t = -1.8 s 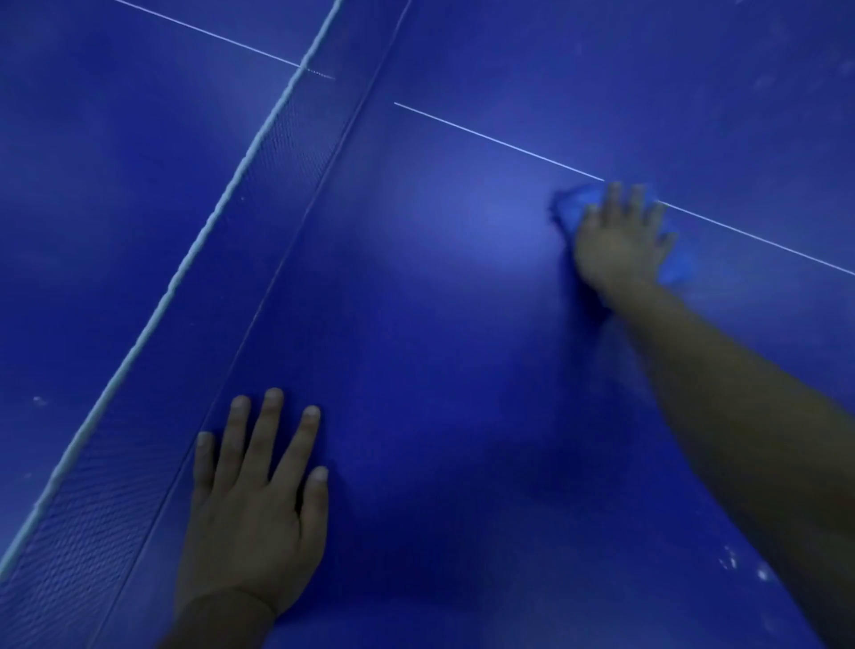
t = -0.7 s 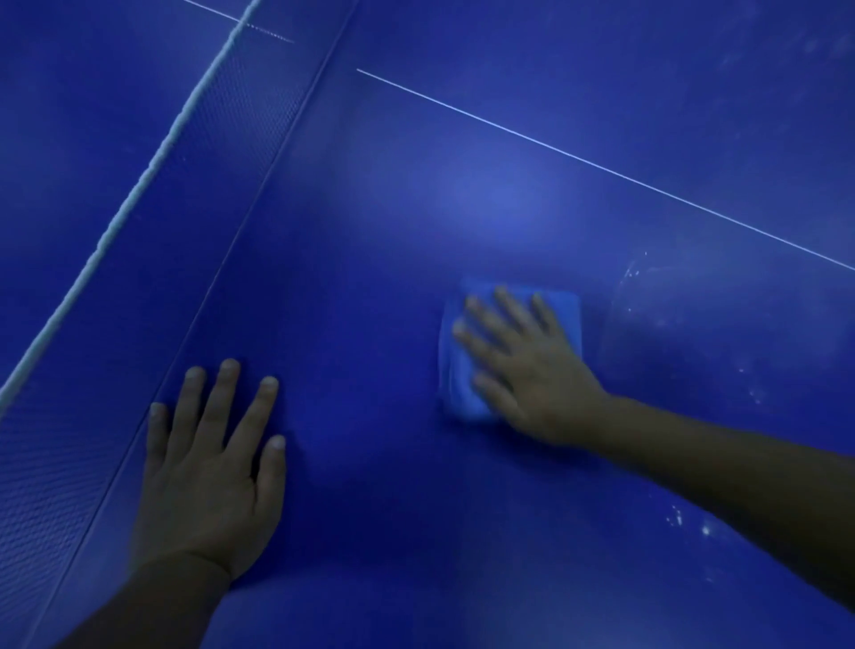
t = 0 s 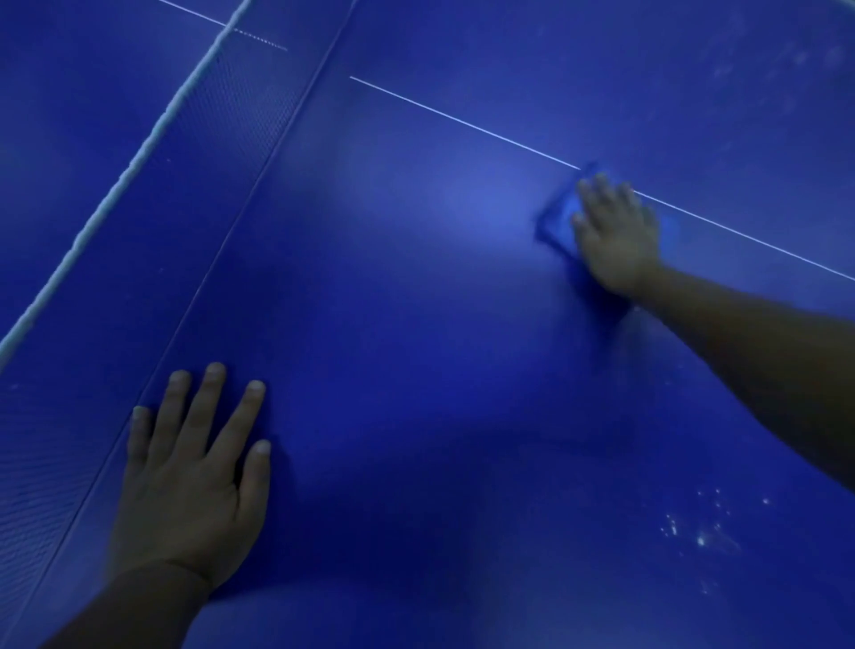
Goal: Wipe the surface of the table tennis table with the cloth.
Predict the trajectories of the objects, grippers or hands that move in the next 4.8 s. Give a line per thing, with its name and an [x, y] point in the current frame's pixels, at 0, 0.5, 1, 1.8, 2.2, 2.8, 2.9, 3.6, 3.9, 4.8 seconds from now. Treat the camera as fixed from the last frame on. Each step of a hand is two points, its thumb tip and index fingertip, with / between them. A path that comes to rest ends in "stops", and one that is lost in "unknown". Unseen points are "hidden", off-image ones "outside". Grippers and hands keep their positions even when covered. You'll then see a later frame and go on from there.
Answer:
folded blue cloth: [605, 225] [611, 224] [563, 328] [547, 353] [543, 503] [574, 537] [573, 530] outside outside outside
left hand: [260, 440]/[247, 385] [262, 440]/[246, 381] [261, 438]/[246, 380] [266, 448]/[246, 379] [238, 648]/[217, 551] outside/[231, 646] outside/[232, 648] outside outside outside
right hand: [574, 217]/[583, 185] [583, 215]/[592, 183] [530, 337]/[521, 292] [506, 351]/[515, 301] [496, 517]/[484, 448] [528, 540]/[533, 475] [525, 518]/[547, 458] outside outside outside

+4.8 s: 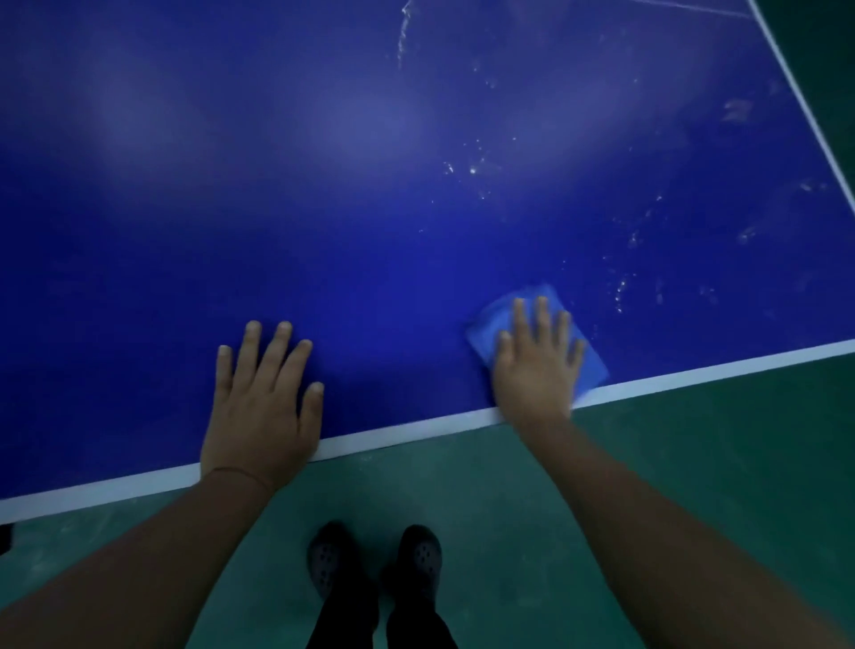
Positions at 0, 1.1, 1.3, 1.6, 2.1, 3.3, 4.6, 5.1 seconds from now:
folded blue cloth: [537, 351] [623, 354] [535, 340] [481, 312] [421, 186] [334, 10] [436, 17] [466, 117]
left hand: [316, 382]/[297, 343] [312, 378]/[290, 338] [311, 379]/[291, 339] [311, 378]/[292, 337] [304, 337]/[281, 320] [314, 132]/[286, 110] stops
right hand: [509, 332]/[525, 301] [602, 330]/[626, 309] [508, 320]/[527, 292] [448, 311]/[454, 277] [391, 196]/[380, 172] [305, 4]/outside [410, 10]/outside [442, 133]/[422, 111]

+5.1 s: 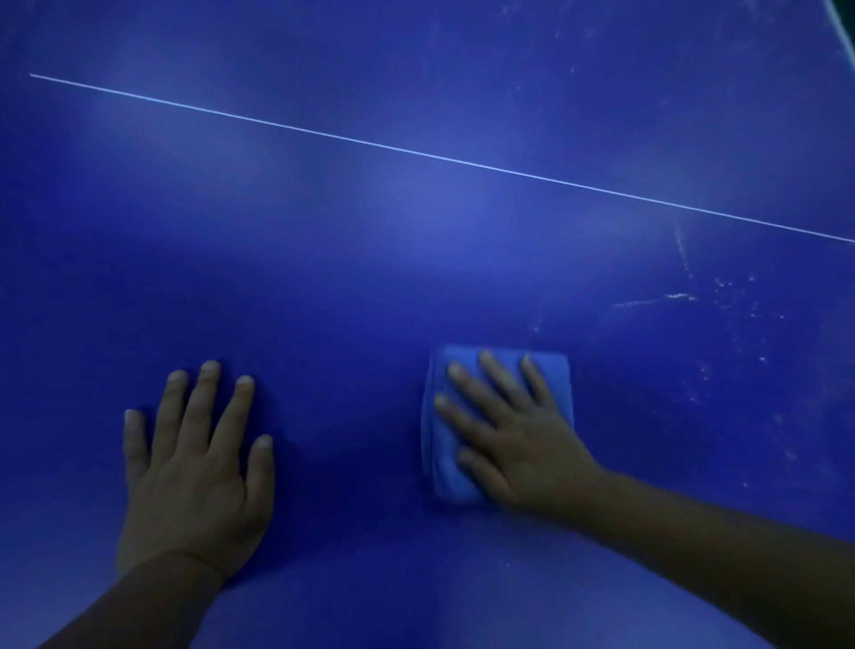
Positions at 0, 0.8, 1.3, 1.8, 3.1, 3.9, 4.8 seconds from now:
folded blue cloth: [498, 423] [548, 279] [506, 370] [463, 471] [576, 599] outside outside
left hand: [263, 435]/[240, 384] [260, 434]/[238, 381] [262, 435]/[243, 377] [260, 442]/[232, 379] outside outside outside
right hand: [457, 440]/[438, 391] [514, 275]/[510, 236] [465, 386]/[447, 340] [449, 513]/[406, 474] [525, 599]/[535, 525] outside outside

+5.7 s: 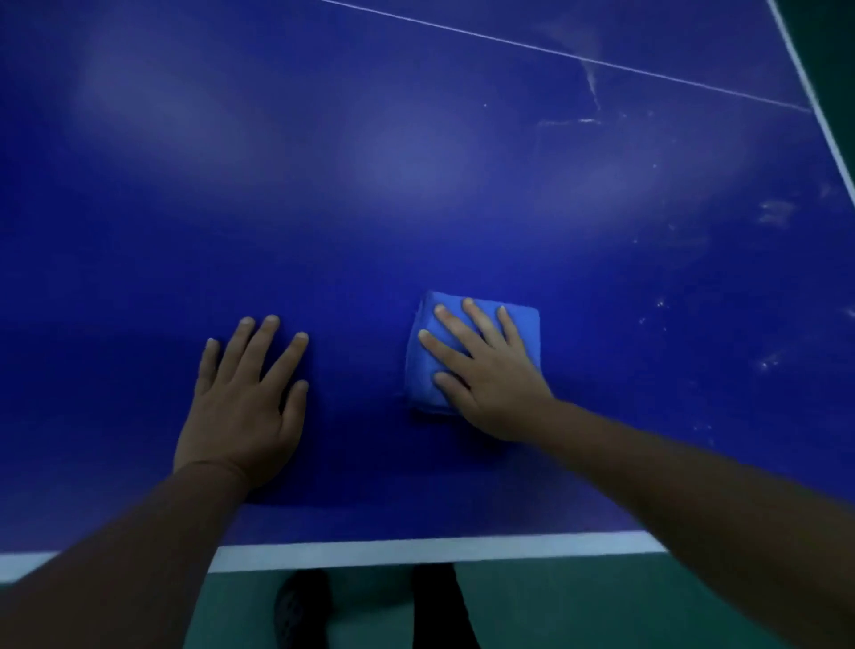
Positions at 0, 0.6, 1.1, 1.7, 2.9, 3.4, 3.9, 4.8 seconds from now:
folded blue cloth: [474, 355] [512, 270] [494, 247] [567, 141] [523, 82] [520, 97] [574, 160] [573, 159]
left hand: [300, 382]/[297, 334] [292, 378]/[288, 335] [304, 365]/[290, 339] [392, 195]/[355, 171] [377, 209]/[345, 189] [359, 231]/[337, 192] [376, 212]/[344, 188] [391, 196]/[358, 172]
right hand: [438, 373]/[425, 335] [478, 278]/[470, 244] [468, 262]/[446, 234] [539, 148]/[530, 121] [499, 69]/[502, 49] [498, 89]/[497, 68] [547, 167]/[537, 144] [545, 162]/[540, 136]

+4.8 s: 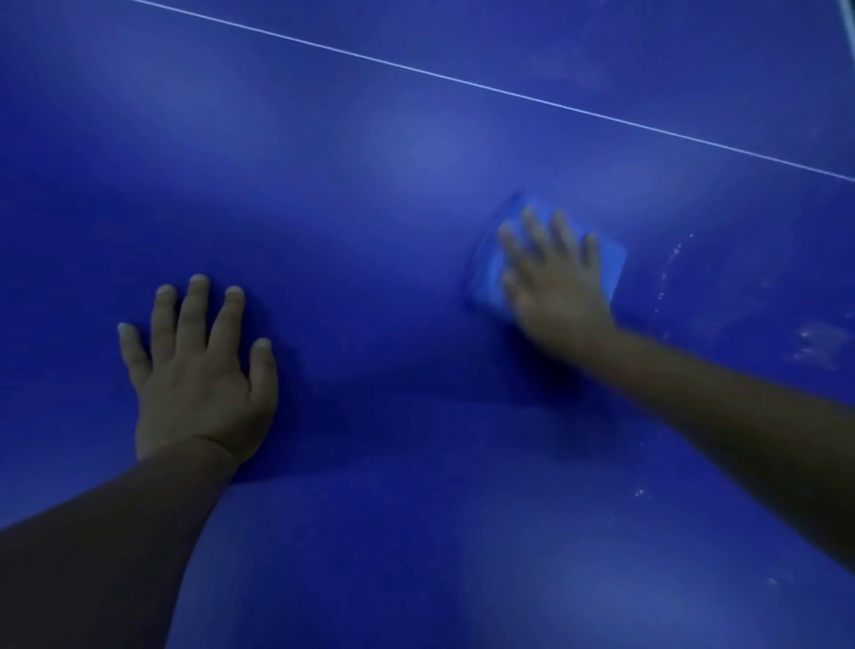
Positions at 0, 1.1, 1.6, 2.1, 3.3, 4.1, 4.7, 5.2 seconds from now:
folded blue cloth: [545, 268] [595, 432] [625, 488] [625, 601] outside outside outside [704, 496]
left hand: [260, 340]/[228, 289] [272, 344]/[246, 289] [325, 574]/[312, 479] outside/[332, 645] outside/[329, 647] outside/[329, 640] outside outside/[478, 622]
right hand: [505, 271]/[504, 227] [550, 437]/[546, 383] [578, 484]/[584, 426] [576, 583]/[590, 515] outside outside/[623, 594] outside/[567, 633] [664, 485]/[665, 431]

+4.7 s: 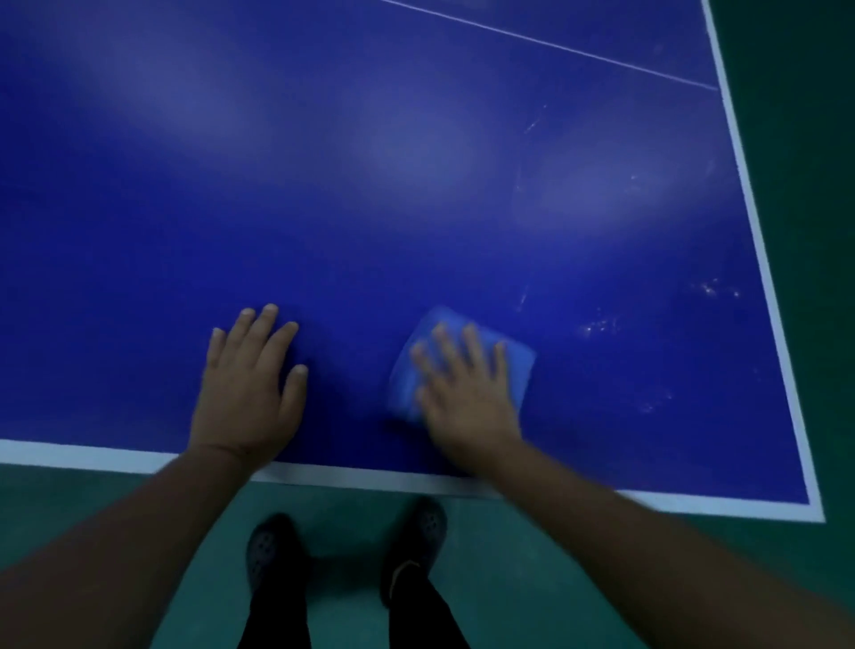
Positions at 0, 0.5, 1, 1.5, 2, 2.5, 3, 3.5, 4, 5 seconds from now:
folded blue cloth: [461, 377] [533, 265] [505, 270] [454, 248] [514, 199] [481, 149] [560, 101] [553, 72] [604, 77] [606, 105]
left hand: [299, 364]/[286, 329] [367, 364]/[352, 325] [365, 366]/[349, 327] [378, 275]/[355, 247] [414, 175]/[393, 148] [417, 167]/[395, 152] [417, 172]/[394, 156] [416, 177]/[392, 159] [420, 174]/[395, 160] [424, 166]/[397, 151]
right hand: [423, 383]/[421, 343] [501, 252]/[507, 222] [473, 271]/[467, 240] [421, 257]/[411, 229] [486, 201]/[478, 175] [458, 153]/[444, 131] [538, 96]/[539, 76] [530, 63]/[536, 42] [585, 65]/[589, 45] [585, 102]/[583, 84]

